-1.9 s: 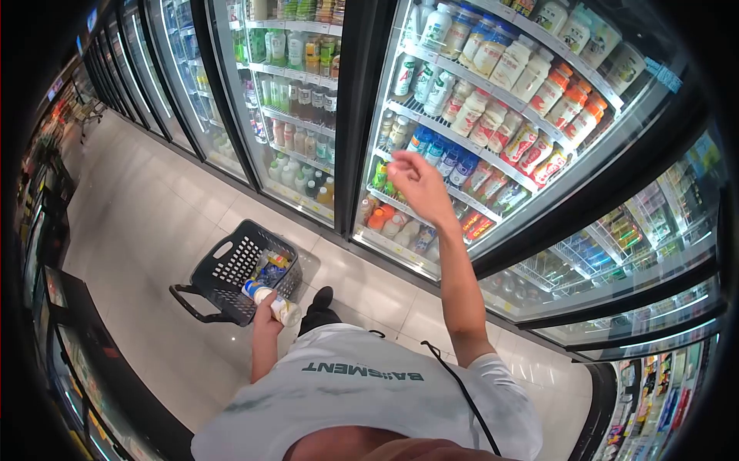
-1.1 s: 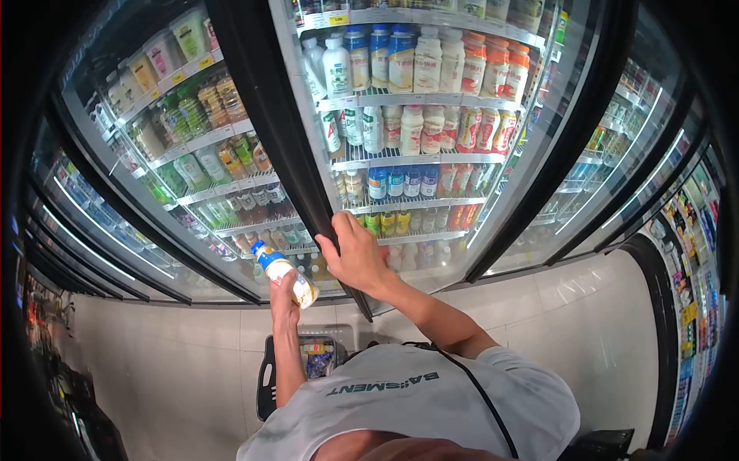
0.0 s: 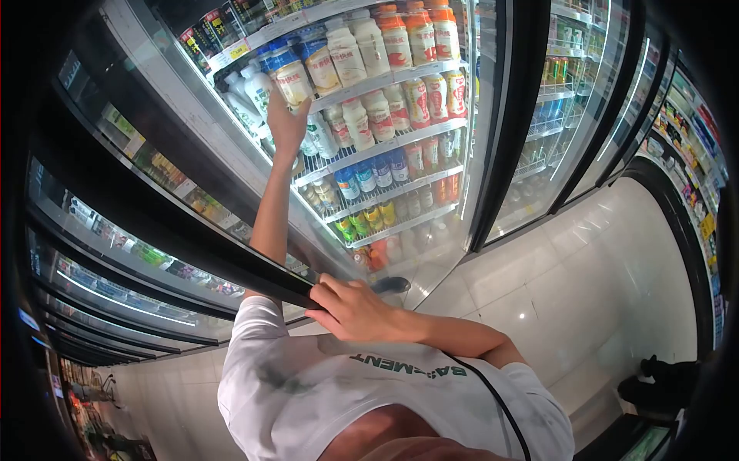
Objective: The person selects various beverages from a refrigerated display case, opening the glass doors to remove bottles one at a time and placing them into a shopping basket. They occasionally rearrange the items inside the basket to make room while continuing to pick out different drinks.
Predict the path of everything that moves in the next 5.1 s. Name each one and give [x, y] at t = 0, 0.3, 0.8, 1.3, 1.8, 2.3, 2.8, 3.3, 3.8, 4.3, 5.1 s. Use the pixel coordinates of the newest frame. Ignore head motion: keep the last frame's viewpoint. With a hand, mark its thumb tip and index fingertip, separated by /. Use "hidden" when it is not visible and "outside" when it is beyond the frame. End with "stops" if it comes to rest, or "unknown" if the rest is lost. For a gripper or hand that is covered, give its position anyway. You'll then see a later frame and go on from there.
dark plastic wheeled shopping basket: [334, 387] [334, 387] [334, 387] [335, 394] [338, 391] [347, 389] [345, 389] [350, 391] [346, 390] [321, 393] [327, 395]
glass door of the milk-drink fridge: [335, 161] [360, 171] [398, 168] [399, 186] stops
left hand: [309, 104]/[285, 92] [276, 309]/[277, 306] [332, 458]/[335, 457] outside/[307, 457] [322, 460]/[321, 459] [363, 440]/[362, 439] [376, 442]/[369, 437] [379, 438]/[377, 433] [360, 436]/[358, 432] [325, 424]/[321, 420] [333, 429]/[326, 427]
right hand: [313, 314]/[320, 301] [297, 290]/[303, 277] [295, 245]/[286, 227] [498, 361]/[498, 362] [469, 371]/[469, 371] [379, 388]/[378, 383] [369, 424]/[375, 419] [365, 420]/[375, 414] [346, 418]/[352, 413] [304, 403]/[307, 400] [303, 392]/[307, 387]

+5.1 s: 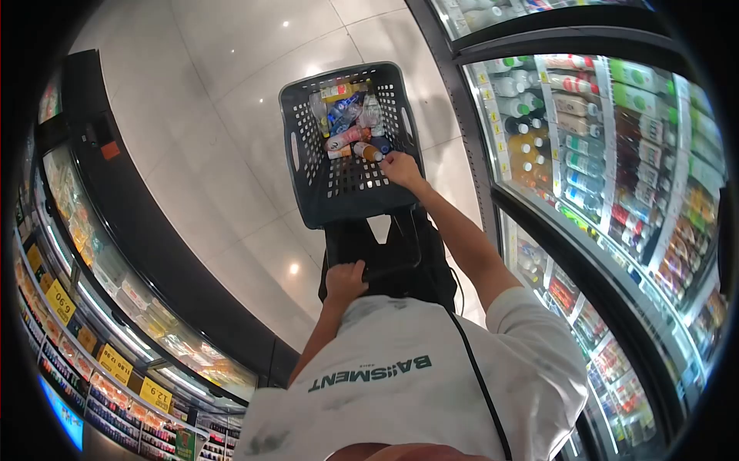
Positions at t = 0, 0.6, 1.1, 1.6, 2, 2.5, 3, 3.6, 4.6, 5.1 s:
dark plastic wheeled shopping basket: [350, 144] [350, 158] [351, 149] [352, 150] [349, 149] [348, 137] [337, 125] stops
glass door of the milk-drink fridge: [572, 334] [572, 334] [572, 334] [572, 334] [572, 334] [572, 334] [572, 334] [593, 358] [614, 379] [608, 385]
white bottle with green cap: hidden [371, 105] [371, 105] [371, 118] [366, 124] [439, 216] [447, 405] [475, 439] [656, 349] [631, 406]
clear bottle with yellow cap: hidden [344, 95] [328, 86] [328, 86] [328, 86] hidden hidden hidden hidden hidden
left hand: [362, 277]/[360, 267] [355, 259]/[353, 263] [358, 265]/[354, 262] [356, 260]/[355, 259] [360, 265]/[357, 255] [369, 290]/[376, 260] [432, 364]/[442, 349] [474, 397]/[476, 390] [653, 313]/[669, 301] [575, 341]/[579, 334]
right hand: [381, 166]/[387, 162] [353, 113]/[371, 119] [366, 104]/[374, 99] [362, 103]/[365, 96] [365, 132]/[367, 126] [456, 237]/[474, 222] [544, 426]/[571, 414] [617, 383]/[618, 379] [547, 430]/[551, 427] [580, 413]/[582, 409]

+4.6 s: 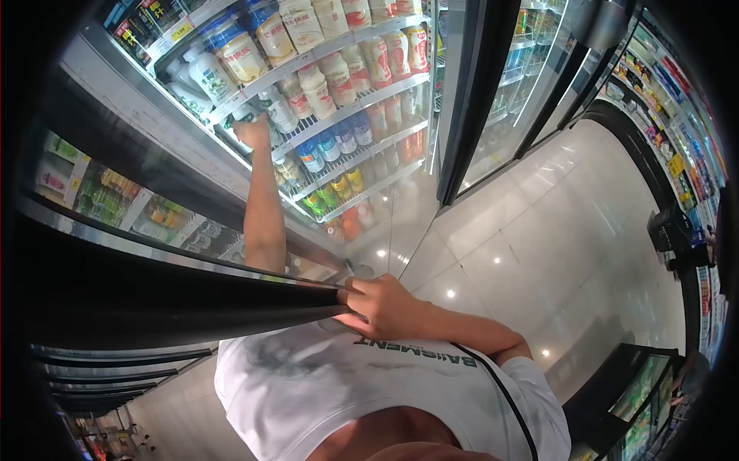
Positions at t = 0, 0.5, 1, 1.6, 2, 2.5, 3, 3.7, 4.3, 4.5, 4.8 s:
dark plastic wheeled shopping basket: [314, 387] [314, 387] [314, 387] [314, 387] [317, 387] [312, 390] [303, 414] [297, 413] [277, 396] [277, 396] [280, 405]
glass door of the milk-drink fridge: [289, 173] [316, 154] [352, 141] [347, 187] [319, 153] stops
white bottle with green cap: [245, 119] [244, 134] hidden hidden hidden hidden hidden hidden hidden hidden hidden
left hand: [268, 113]/[238, 121] [301, 276]/[300, 266] [352, 443]/[348, 445] [341, 423]/[323, 429] [335, 418]/[330, 415] [313, 421]/[307, 419] [290, 415]/[289, 416] [288, 417]/[271, 413] [279, 444]/[274, 442] [278, 445]/[275, 443] [273, 450]/[275, 444]
right hand: [342, 320]/[345, 303] [290, 280]/[298, 264] [234, 214]/[252, 199] [283, 307]/[292, 297] [312, 404]/[322, 399] [297, 399]/[306, 396] [256, 416]/[270, 413] [260, 410]/[266, 411] [273, 427]/[277, 426] [273, 427]/[277, 427] [271, 434]/[276, 434]

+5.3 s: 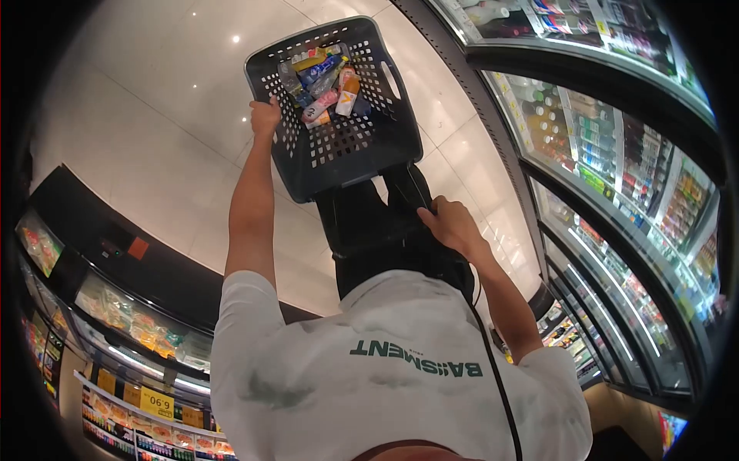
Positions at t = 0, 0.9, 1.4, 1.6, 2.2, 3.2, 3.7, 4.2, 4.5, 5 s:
dark plastic wheeled shopping basket: [335, 107] [313, 86] [324, 84] [326, 86] [326, 87] [321, 88] [326, 89] [334, 104] [373, 117] [429, 188]
orange juice bottle with white cap: [348, 96] [354, 105] [314, 105] [310, 118] [319, 104] [288, 99] stops
left hand: [275, 97]/[254, 106] [262, 95]/[258, 104] [265, 93]/[263, 103] [264, 94]/[262, 104] [262, 96]/[260, 105] [262, 97]/[259, 106] [263, 97]/[259, 104] [262, 99]/[259, 105] [273, 128]/[254, 116] [389, 229]/[377, 230]
right hand: [423, 210]/[439, 215] [347, 96]/[356, 95] [308, 110]/[314, 96] [308, 121]/[313, 106] [312, 106]/[324, 92] [349, 106]/[356, 100] [354, 120]/[360, 114] [394, 185]/[392, 176] [397, 234]/[404, 232] [404, 243]/[406, 235]

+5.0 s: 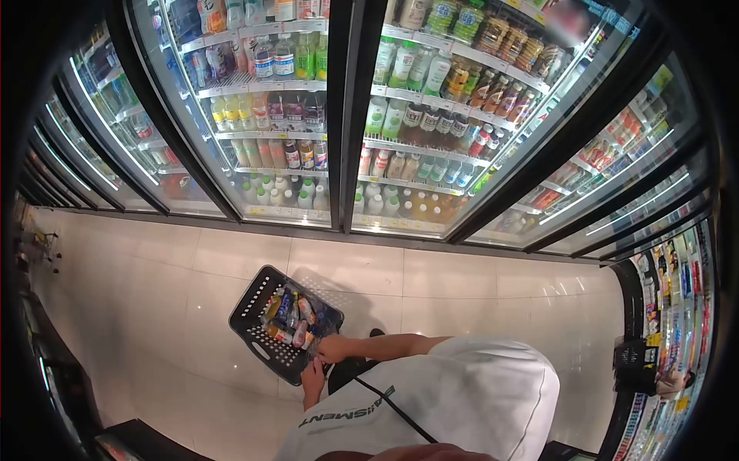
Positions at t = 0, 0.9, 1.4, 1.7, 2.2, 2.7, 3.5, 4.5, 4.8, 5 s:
dark plastic wheeled shopping basket: [285, 323] [282, 326] [250, 328] [244, 321] [212, 306] [194, 283] [167, 293] [140, 283] [144, 287] [160, 292]
left hand: [316, 358]/[319, 365] [315, 361]/[307, 356] [288, 325]/[285, 322] [279, 312]/[277, 311] [236, 280]/[231, 280] [214, 311]/[210, 304] [172, 310]/[171, 310] [147, 305]/[148, 300] [127, 297]/[128, 301] [137, 307]/[134, 315]
right hand: [320, 359]/[326, 356] [305, 343]/[311, 339] [270, 308]/[276, 306] [260, 297]/[266, 294] [211, 274]/[216, 270] [202, 283]/[208, 282] [165, 287]/[165, 285] [141, 282]/[140, 280] [144, 284]/[146, 282] [143, 281]/[147, 279]

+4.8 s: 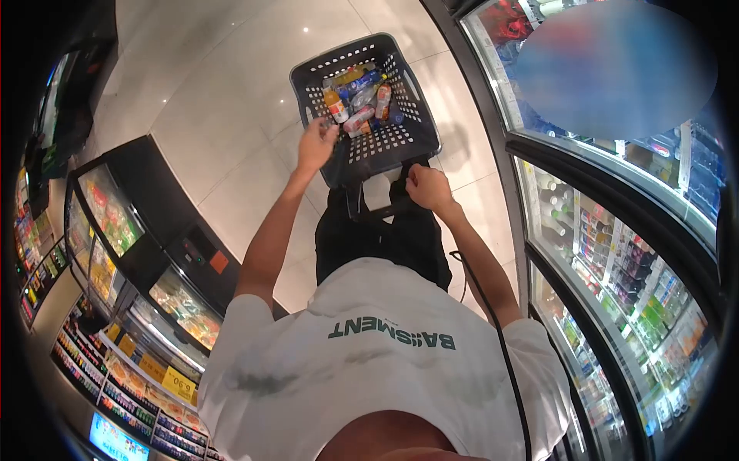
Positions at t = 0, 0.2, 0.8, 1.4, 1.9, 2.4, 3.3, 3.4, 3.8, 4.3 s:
dark plastic wheeled shopping basket: [364, 109] [365, 110] [360, 118] [357, 122] [361, 123] [366, 115] [386, 128] stops
blue-capped bottle with orange and white label: [366, 128] [366, 128] [366, 128] [365, 126] [365, 127] [357, 122] [360, 250] [354, 256] [404, 279] hidden
glass door of the flavored-water fridge: [612, 265] [612, 265] [612, 265] [612, 265] [612, 265] [612, 265] [612, 265] [646, 276] [644, 260] [653, 269]
left hand: [336, 128]/[325, 122] [308, 98]/[288, 97] [306, 99]/[303, 104] [305, 101]/[302, 106] [305, 101]/[302, 105] [306, 101]/[300, 102] [366, 270]/[363, 244] [367, 276]/[358, 249] [416, 292]/[413, 268] [658, 312]/[676, 297]
right hand: [410, 179]/[414, 176] [394, 141]/[401, 140] [372, 130]/[374, 121] [370, 128]/[370, 116] [372, 129]/[371, 118] [353, 127]/[366, 125] [679, 307]/[679, 314] [694, 287]/[688, 300] [686, 297]/[681, 297] [609, 384]/[607, 381]

